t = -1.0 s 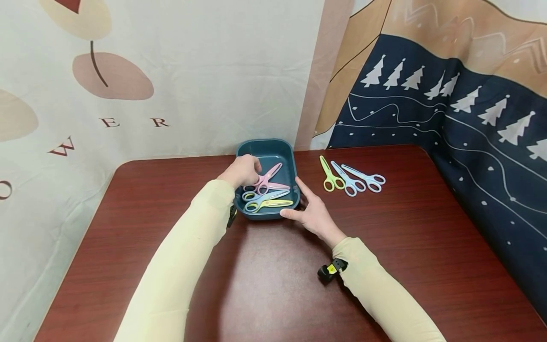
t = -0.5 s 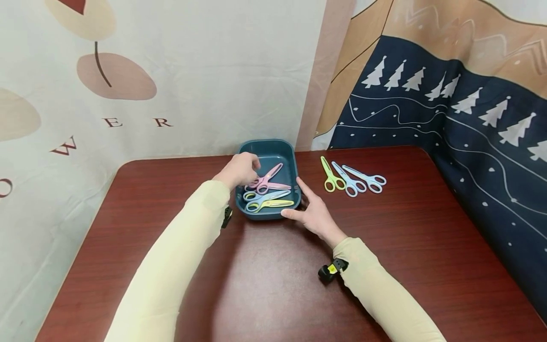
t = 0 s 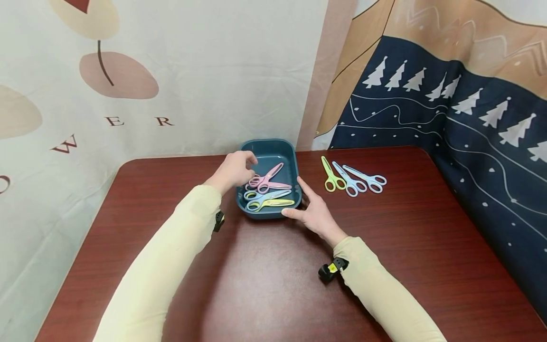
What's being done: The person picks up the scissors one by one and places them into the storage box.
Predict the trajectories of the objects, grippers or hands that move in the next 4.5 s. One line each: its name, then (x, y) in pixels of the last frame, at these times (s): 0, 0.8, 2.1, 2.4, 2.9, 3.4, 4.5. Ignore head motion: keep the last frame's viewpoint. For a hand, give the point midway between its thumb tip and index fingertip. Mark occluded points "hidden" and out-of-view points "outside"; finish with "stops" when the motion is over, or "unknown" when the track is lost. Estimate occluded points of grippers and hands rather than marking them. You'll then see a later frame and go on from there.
left hand: (247, 167) (235, 166) (224, 182) (226, 186) (230, 192) (236, 193) (241, 194)

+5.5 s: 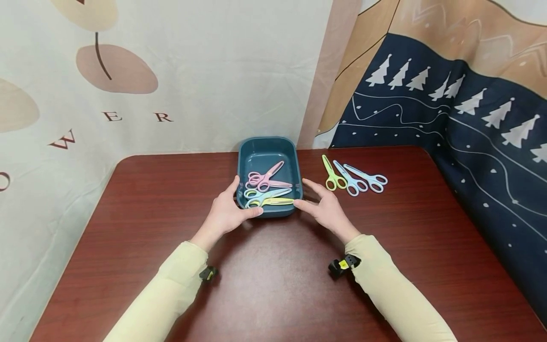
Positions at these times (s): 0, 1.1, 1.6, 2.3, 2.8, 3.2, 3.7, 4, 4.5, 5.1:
right hand: (291, 190) (321, 178) (326, 178) (326, 179) (325, 180) (325, 181) (323, 181) (323, 181) (321, 180) (328, 176)

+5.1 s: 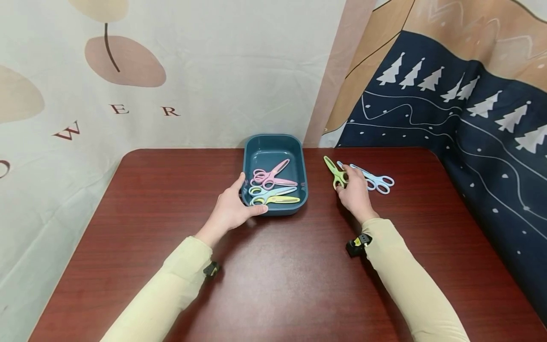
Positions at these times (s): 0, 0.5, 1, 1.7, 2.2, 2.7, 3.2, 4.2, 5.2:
lime green scissors: (337, 174) (338, 175) (339, 175) (337, 172) (336, 169) (332, 167) (326, 165) (311, 160) (301, 155)
right hand: (334, 175) (337, 176) (336, 177) (335, 175) (334, 173) (330, 170) (325, 168) (310, 162) (298, 156)

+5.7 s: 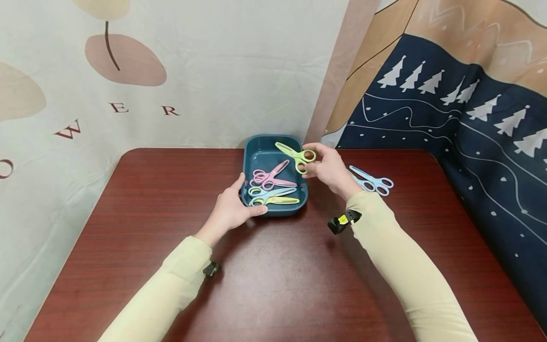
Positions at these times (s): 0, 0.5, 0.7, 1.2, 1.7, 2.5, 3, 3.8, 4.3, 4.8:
lime green scissors: (297, 157) (292, 158) (289, 158) (284, 159) (280, 165) (276, 171) (274, 170) (278, 159) stops
right hand: (294, 157) (289, 158) (286, 158) (280, 159) (276, 164) (272, 172) (277, 168) (287, 162) (300, 163) (323, 168)

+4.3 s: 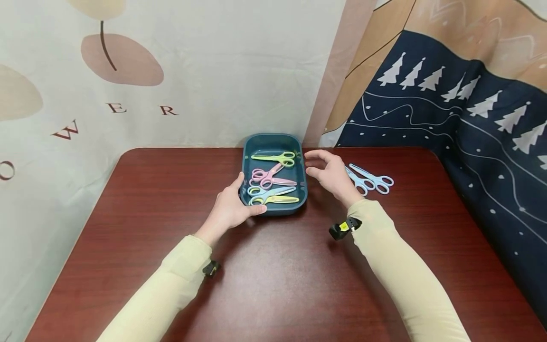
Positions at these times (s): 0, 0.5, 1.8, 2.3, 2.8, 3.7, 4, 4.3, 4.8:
right hand: (299, 162) (323, 167) (356, 179) stops

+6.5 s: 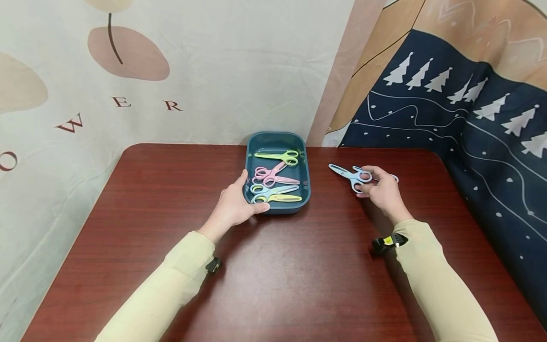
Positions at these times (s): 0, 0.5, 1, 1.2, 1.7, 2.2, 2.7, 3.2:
light blue scissors: (352, 177) (349, 176) (346, 174) (345, 173) (343, 171) (340, 167) (337, 165) (333, 163)
right hand: (355, 178) (351, 176) (348, 175) (347, 174) (346, 172) (343, 169) (340, 166) (336, 164)

